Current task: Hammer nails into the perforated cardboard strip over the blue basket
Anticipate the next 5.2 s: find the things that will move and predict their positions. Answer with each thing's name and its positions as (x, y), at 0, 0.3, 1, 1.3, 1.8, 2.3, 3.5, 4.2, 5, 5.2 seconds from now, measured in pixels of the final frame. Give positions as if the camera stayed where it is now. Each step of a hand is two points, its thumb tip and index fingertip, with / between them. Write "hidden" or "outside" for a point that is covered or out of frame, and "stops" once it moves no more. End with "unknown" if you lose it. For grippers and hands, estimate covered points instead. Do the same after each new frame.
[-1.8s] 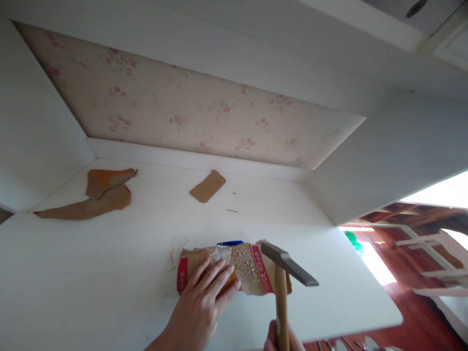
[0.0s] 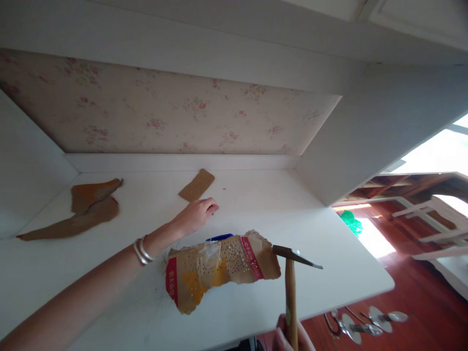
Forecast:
wooden-handled hammer: hidden hidden hidden (305, 279) (298, 270) (301, 260) (297, 251) (288, 261) (296, 263) (300, 265)
perforated cardboard strip with red bands: (221, 263) (221, 263) (221, 263) (221, 263) (222, 269) (226, 252) (230, 242) (228, 250) (236, 247) (237, 248)
steel nail: (216, 208) (206, 239) (186, 261) (177, 270) (182, 287) (186, 265) (194, 250) (194, 259) (236, 226) (238, 227)
left hand: (217, 207)/(216, 213) (203, 239)/(206, 240) (191, 250)/(193, 249) (171, 266)/(173, 262) (179, 280)/(181, 275) (181, 259)/(184, 257) (190, 246)/(193, 242) (192, 251)/(192, 251) (242, 225)/(243, 227) (244, 226)/(244, 228)

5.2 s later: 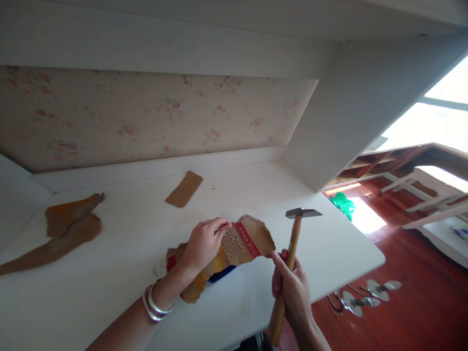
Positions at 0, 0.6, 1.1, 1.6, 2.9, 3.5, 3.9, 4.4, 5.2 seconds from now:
wooden-handled hammer: (291, 257) (307, 249) (247, 255) (240, 258) (241, 263) (245, 265) (237, 272) (234, 276) (230, 274)
left hand: (231, 225)/(232, 227) (231, 227)/(236, 226) (230, 226)/(236, 229) (229, 227)/(234, 232) (230, 228)/(235, 235) (231, 240)/(227, 221) (231, 263)/(222, 231) (230, 264)/(222, 234) (230, 263)/(222, 236)
right hand: (274, 250)/(277, 258) (295, 260)/(290, 259) (247, 278)/(253, 289) (242, 280)/(249, 291) (242, 280)/(250, 293) (246, 284)/(254, 295) (243, 290)/(252, 299) (243, 294)/(253, 306) (242, 294)/(253, 304)

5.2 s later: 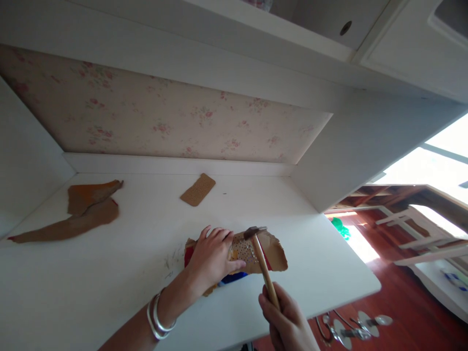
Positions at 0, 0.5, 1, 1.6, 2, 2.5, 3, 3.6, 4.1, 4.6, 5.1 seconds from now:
wooden-handled hammer: (263, 266) (294, 259) (298, 260) (285, 247) (274, 223) stops
perforated cardboard strip with red bands: (235, 253) (237, 252) (235, 254) (234, 254) (242, 251) (240, 243) (221, 218) (210, 206) (199, 209) stops
left hand: (245, 264)/(238, 238) (240, 254)/(236, 233) (196, 260)/(188, 260) (216, 265)/(207, 259) (225, 264)/(215, 246) (209, 253)/(202, 232) (192, 227)/(188, 222) (211, 215)/(208, 217) (210, 215)/(211, 213) (209, 215)/(213, 216) (211, 217)/(213, 222)
right hand: (259, 292)/(265, 305) (282, 282)/(281, 287) (288, 257)/(291, 268) (284, 259)/(281, 262) (279, 262)/(276, 260) (283, 262)/(277, 258) (261, 226)/(255, 230) (235, 209)/(231, 215) (223, 218)/(219, 220) (218, 222)/(213, 219) (215, 232)/(211, 220)

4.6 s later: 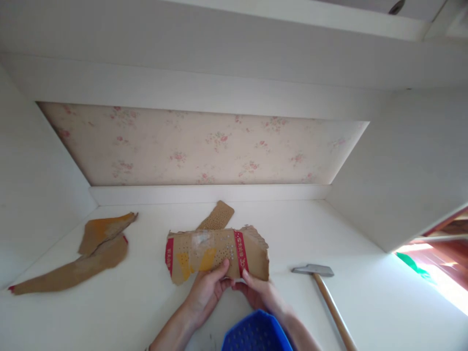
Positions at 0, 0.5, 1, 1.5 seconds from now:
left hand: (231, 260)/(235, 261) (233, 263)/(236, 270) (234, 264)/(239, 269) (235, 264)/(239, 267)
right hand: (244, 273)/(236, 267) (241, 293)/(233, 268) (238, 289)/(233, 264) (238, 283)/(234, 264)

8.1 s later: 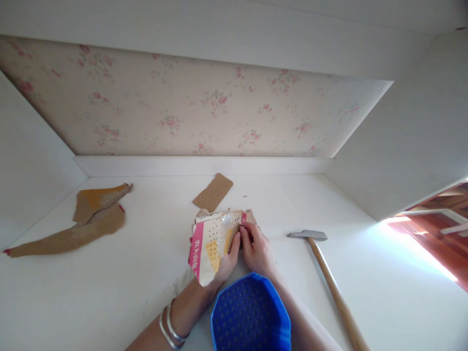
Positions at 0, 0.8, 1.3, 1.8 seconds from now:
perforated cardboard strip with red bands: (219, 239) (197, 228) (183, 221) (191, 219)
steel nail: hidden (254, 219) (241, 225) (241, 229)
steel nail: hidden (254, 222) (241, 227) (241, 231)
right hand: (242, 230)/(237, 227) (265, 221)/(260, 223) (249, 226)/(243, 227) (247, 233)/(239, 232)

